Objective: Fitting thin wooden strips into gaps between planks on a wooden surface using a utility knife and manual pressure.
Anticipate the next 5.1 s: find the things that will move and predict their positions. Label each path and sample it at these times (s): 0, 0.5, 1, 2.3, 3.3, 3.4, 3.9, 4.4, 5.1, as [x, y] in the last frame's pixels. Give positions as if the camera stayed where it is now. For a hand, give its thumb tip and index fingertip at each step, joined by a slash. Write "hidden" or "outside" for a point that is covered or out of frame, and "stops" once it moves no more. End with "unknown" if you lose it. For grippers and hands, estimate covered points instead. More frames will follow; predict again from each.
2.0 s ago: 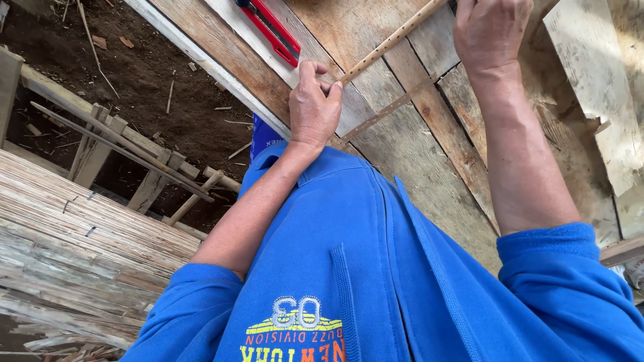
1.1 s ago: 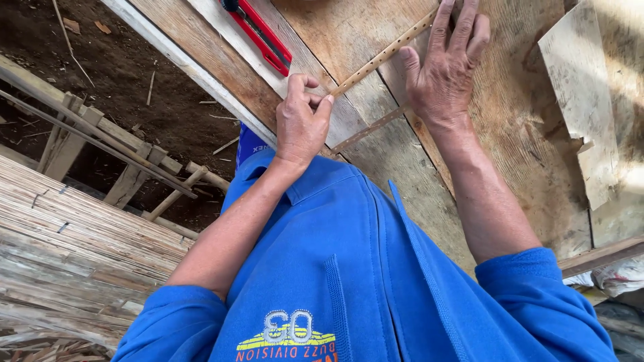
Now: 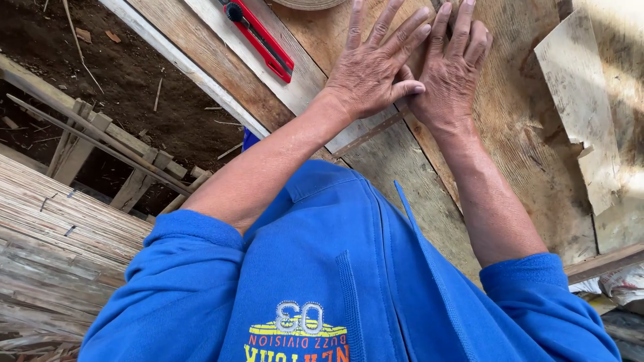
long perforated brown tape strip: [425, 34] [411, 40] [395, 53] [385, 64] [393, 55] stops
large brown wood veneer sheet: [530, 151] [530, 151] [530, 151] [530, 151] [541, 169] [543, 169] [548, 169] [553, 156] [541, 165]
left hand: [428, 91]/[430, 25] [406, 106]/[409, 39] [376, 123]/[383, 67] [341, 116]/[344, 93] [366, 113]/[367, 75] [366, 111]/[369, 74] [406, 25]/outside [458, 9]/outside outside
right hand: [395, 54]/[448, 6] [393, 58]/[447, 7] [411, 55]/[448, 5] [412, 53]/[451, 8] [409, 21]/outside [417, 21]/outside [439, 2]/outside outside [461, 24]/outside

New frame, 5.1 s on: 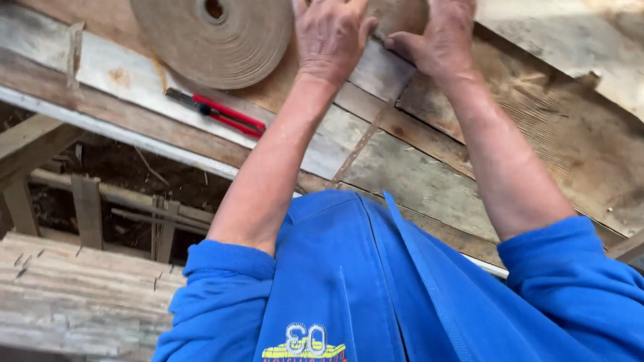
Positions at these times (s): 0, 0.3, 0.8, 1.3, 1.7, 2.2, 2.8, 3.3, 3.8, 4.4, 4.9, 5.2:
red utility knife: [221, 114] [221, 114] [221, 114] [221, 114] [221, 114] [221, 114] [221, 114] [221, 114] [221, 114] [221, 114] [211, 111] [206, 112]
large brown wood veneer sheet: [538, 126] [553, 124] [546, 124] [553, 117] [564, 118] [560, 115] [547, 112] [524, 136] stops
left hand: [374, 22]/[362, 8] [380, 24]/[361, 16] [368, 18]/outside outside outside [417, 19]/outside [397, 12]/outside [305, 68]/[314, 33] [184, 195]/[177, 179] [92, 162]/[79, 143] [112, 106]/[118, 96] [159, 76]/[144, 57]
right hand: [387, 40]/outside [395, 48]/outside [407, 44]/[429, 3] [411, 46]/[425, 4] [439, 45]/[444, 4] [430, 50]/[471, 3] [422, 56]/[438, 15] [425, 58]/[438, 18] [426, 57]/[431, 27] [349, 76]/[333, 80] [228, 124]/[227, 111] [230, 121]/[229, 117]

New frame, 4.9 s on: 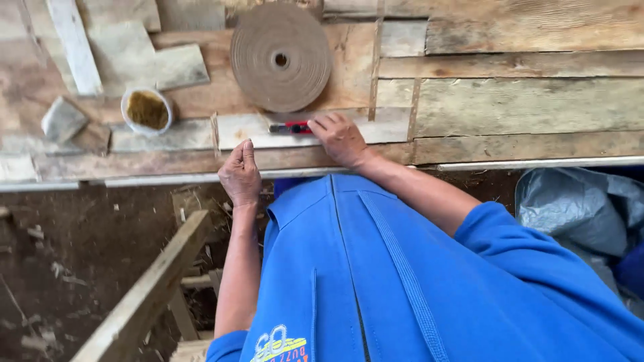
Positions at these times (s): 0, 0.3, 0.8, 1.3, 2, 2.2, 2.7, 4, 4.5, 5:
red utility knife: [300, 127] [297, 131] [323, 127] [264, 121] [231, 103] [233, 104] [225, 103] [224, 103] [230, 108] [232, 110]
short perforated brown tape strip: hidden hidden hidden [228, 94] [201, 88] [217, 82] [222, 84] [215, 88] [216, 89] [211, 96]
left hand: [248, 142]/[248, 138] [263, 120]/[251, 114] [244, 118]/[245, 117] [219, 126]/[220, 125] [187, 113]/[182, 99] [204, 92]/[210, 97] [211, 109]/[216, 94] [206, 106]/[208, 99] [208, 110]/[209, 97] [204, 116]/[202, 96]
right hand: [313, 133]/[309, 124] [314, 131]/[312, 129] [332, 139]/[327, 128] [277, 133]/[264, 113] [255, 118]/[238, 94] [256, 119]/[240, 96] [252, 120]/[234, 95] [254, 120]/[235, 97] [259, 125]/[242, 103] [244, 115]/[247, 99]

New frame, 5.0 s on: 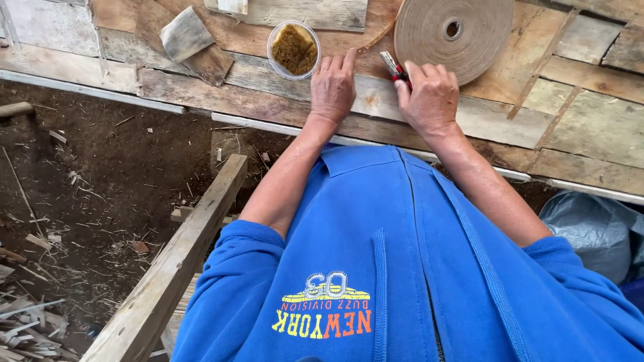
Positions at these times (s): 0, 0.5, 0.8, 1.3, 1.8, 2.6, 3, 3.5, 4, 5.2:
red utility knife: [399, 75] [400, 84] stops
short perforated brown tape strip: [360, 49] [351, 55] [345, 59] [334, 66] [301, 80] [294, 51] [293, 33] [293, 6] [595, 24] outside
large brown wood veneer sheet: [627, 48] [627, 48] [627, 48] [627, 48] [627, 48] [627, 48] [627, 48] [627, 48] [627, 48] outside
left hand: [343, 70]/[351, 48] [353, 56]/[358, 47] [362, 66]/[358, 65] [321, 49]/[330, 34] [285, 96]/[282, 65] [289, 65]/[267, 28] [290, 61]/[273, 25] [292, 61]/[269, 22] [502, 25]/outside outside
right hand: [398, 82]/[409, 65] [364, 51]/[353, 47] [377, 44]/[370, 8] [354, 73]/[351, 83] [320, 52]/[326, 58] [298, 46]/[302, 46] [295, 48]/[301, 46] outside [595, 61]/[594, 61] outside

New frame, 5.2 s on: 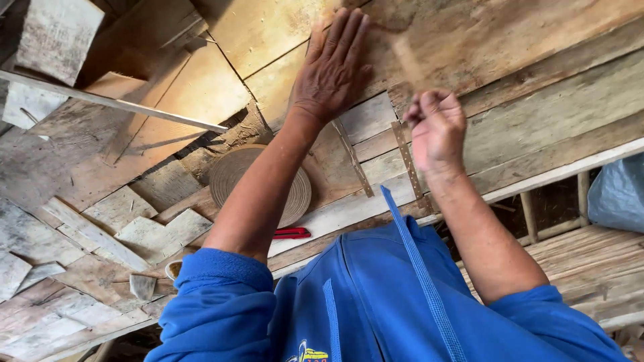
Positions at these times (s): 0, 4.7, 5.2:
short perforated brown tape strip: [409, 62] hidden [422, 87]
large brown wood veneer sheet: [483, 35] hidden [448, 78]
right hand: [424, 95]/[428, 97] [393, 88]/[409, 74] [434, 113]/[437, 110]

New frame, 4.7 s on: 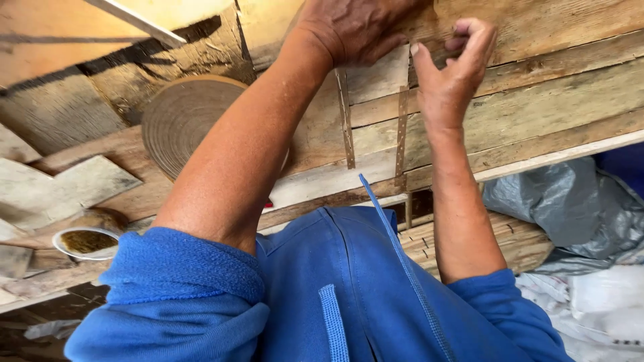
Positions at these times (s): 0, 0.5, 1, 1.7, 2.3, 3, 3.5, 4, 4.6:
short perforated brown tape strip: hidden [456, 54] [453, 45] [421, 61] [409, 68] [410, 67] [409, 67] [409, 70] [407, 55]
large brown wood veneer sheet: hidden [549, 47] [549, 46] [572, 31] stops
right hand: [423, 45]/[456, 32] [461, 87]/[462, 84] [444, 90]/[456, 81] [428, 91]/[428, 92] [415, 92]/[410, 94] [412, 90]/[409, 96] [410, 89]/[409, 95] [410, 90]/[410, 99] [358, 111]/[385, 67]

